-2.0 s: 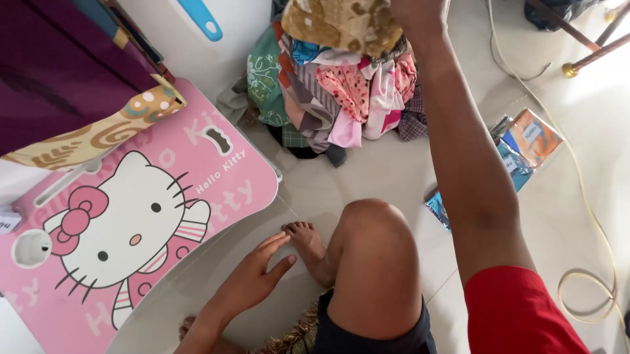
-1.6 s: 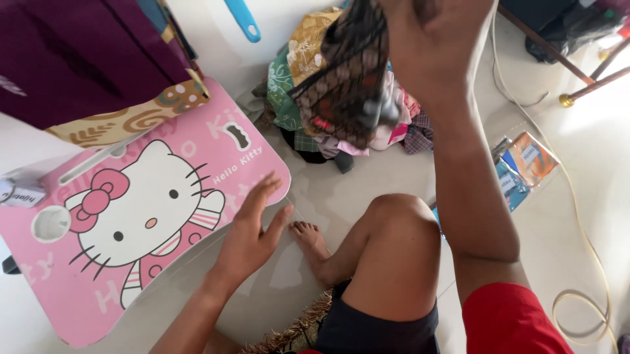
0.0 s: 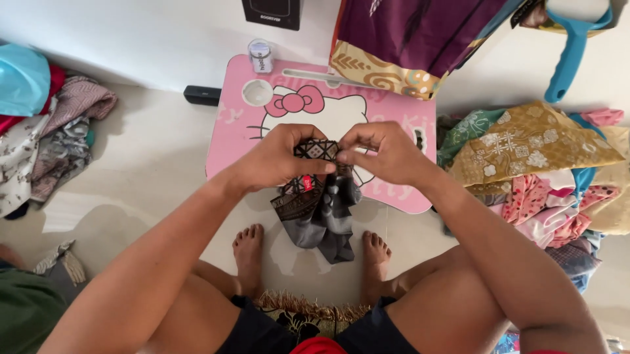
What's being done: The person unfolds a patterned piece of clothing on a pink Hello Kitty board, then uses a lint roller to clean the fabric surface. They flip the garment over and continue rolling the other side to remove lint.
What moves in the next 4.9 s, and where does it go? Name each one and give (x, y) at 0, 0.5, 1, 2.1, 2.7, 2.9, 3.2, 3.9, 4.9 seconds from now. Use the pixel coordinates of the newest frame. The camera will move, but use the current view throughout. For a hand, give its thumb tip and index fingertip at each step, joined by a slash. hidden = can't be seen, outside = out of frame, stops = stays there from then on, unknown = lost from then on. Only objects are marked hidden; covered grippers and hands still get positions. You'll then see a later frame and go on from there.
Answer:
black and grey leaf-patterned scarf: (319, 202) (327, 201) (334, 197) (336, 207) (333, 209) (347, 203) (397, 194) (362, 173) (348, 161)
left hand: (331, 170)/(326, 159) (351, 145)/(328, 157) (355, 132)/(353, 143) (370, 141)/(374, 142) (364, 168)/(370, 143) (352, 183)/(360, 171) (271, 184)/(276, 180) (174, 123)/(190, 109) (186, 100)/(194, 91)
right hand: (343, 158)/(340, 146) (350, 158)/(352, 139) (365, 144)/(369, 136) (381, 155)/(383, 148) (390, 150)/(398, 142) (443, 150)/(458, 145) outside outside (566, 106)/(580, 98)

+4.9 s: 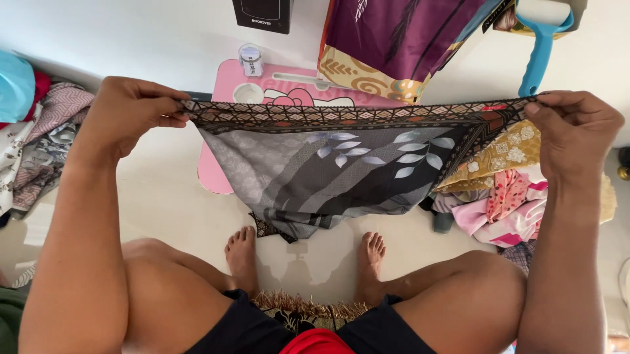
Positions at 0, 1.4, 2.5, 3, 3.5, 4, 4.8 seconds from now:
black and grey leaf-patterned scarf: (335, 162) (331, 152) (329, 164) (323, 199) (311, 198) (310, 188) (301, 173)
left hand: (176, 106)/(183, 98) (176, 100)/(176, 87) (175, 145)/(178, 146) (352, 159)/(358, 116) (342, 150)/(341, 148) (325, 121)/(327, 126) (288, 83)/(295, 87)
right hand: (531, 107)/(542, 99) (529, 109)/(542, 102) (481, 124)/(496, 100) (375, 151)/(382, 117) (353, 145)/(356, 118) (344, 159)/(356, 162) (335, 165)/(342, 151)

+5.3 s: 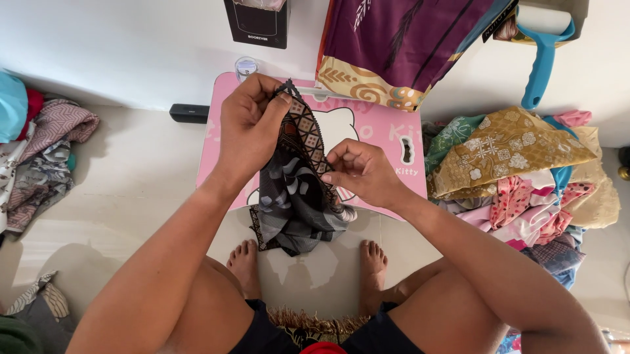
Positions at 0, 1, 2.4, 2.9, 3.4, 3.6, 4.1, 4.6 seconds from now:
black and grey leaf-patterned scarf: (295, 185) (293, 196) (240, 182) (261, 193) (275, 184) (277, 180) (305, 188) (334, 221)
left hand: (286, 95)/(293, 98) (309, 117)/(314, 118) (31, 64)/(47, 82) unknown
right hand: (327, 179)/(330, 164) (309, 204)/(313, 198) (390, 236)/(405, 219) (421, 228)/(415, 227) (443, 191)/(444, 182) (448, 176)/(452, 163) (426, 172)/(432, 162) (365, 178)/(369, 163)

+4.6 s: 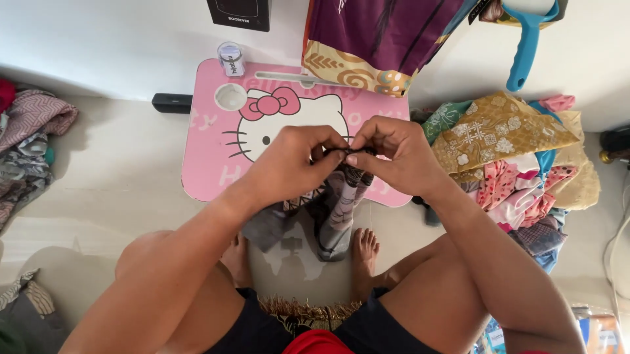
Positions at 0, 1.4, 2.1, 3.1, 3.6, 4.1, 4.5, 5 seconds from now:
black and grey leaf-patterned scarf: (320, 205) (258, 155) (236, 143) (199, 171) (197, 162) (236, 161) (244, 145) (249, 146)
left hand: (334, 157)/(343, 149) (157, 51)/(143, 56) (103, 33)/(94, 46) unknown
right hand: (351, 161)/(354, 146) (375, 179)/(388, 172) (374, 190)/(378, 183) (318, 251)/(314, 246) (310, 258)/(305, 256) (383, 176)/(381, 173) (398, 161)/(405, 152) (404, 164)/(408, 161)

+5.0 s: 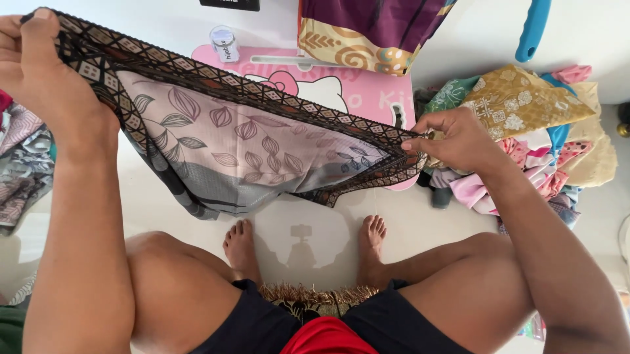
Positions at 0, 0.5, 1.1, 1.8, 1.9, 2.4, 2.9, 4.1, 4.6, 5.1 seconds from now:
black and grey leaf-patterned scarf: (246, 133) (249, 135) (248, 139) (297, 150) (311, 145) (354, 136) (444, 146) (307, 188) (313, 188) (334, 180)
left hand: (38, 24)/(34, 35) (17, 25)/(33, 30) (13, 33)/(36, 46) (129, 92)/(128, 89) (166, 97)/(167, 94) (288, 133)/(289, 125) (323, 235)/(322, 222) (298, 62)/(339, 87) (331, 81)/(358, 97) (354, 138)/(346, 123)
right hand: (410, 148)/(414, 144) (417, 144)/(418, 139) (425, 138)/(425, 117) (527, 113)/(528, 97) (532, 105)/(534, 93) (535, 60)/(534, 46) outside (340, 152)/(322, 136) (341, 143)/(333, 145) (372, 114)/(371, 114)

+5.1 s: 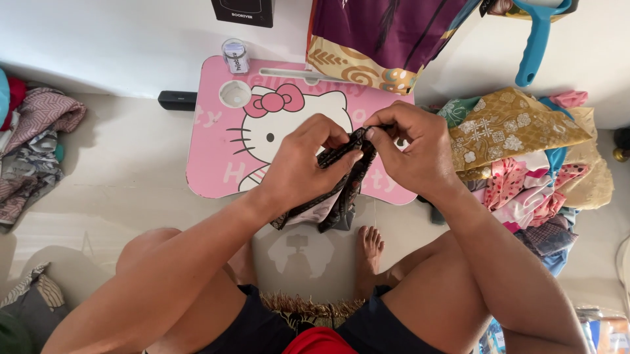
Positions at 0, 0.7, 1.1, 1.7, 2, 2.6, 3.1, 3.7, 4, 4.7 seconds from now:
black and grey leaf-patterned scarf: (333, 192) (335, 193) (334, 193) (334, 194) (328, 194) (326, 191) (318, 200) (326, 196) stops
left hand: (353, 152)/(346, 139) (351, 153)/(350, 144) (349, 150)/(345, 143) (345, 147)/(341, 150) (339, 153)/(341, 144) (331, 137)/(334, 139) (336, 143)/(340, 145) (338, 153)/(346, 155) (343, 160)/(347, 156) (338, 153)/(342, 150)
right hand: (371, 131)/(370, 130) (371, 143)/(367, 139) (368, 140)/(366, 136) (374, 137)/(371, 133) (371, 138)/(365, 137) (384, 140)/(374, 140) (345, 181)/(341, 182) (356, 151)/(358, 142) (356, 152)/(357, 143) (361, 148)/(373, 136)

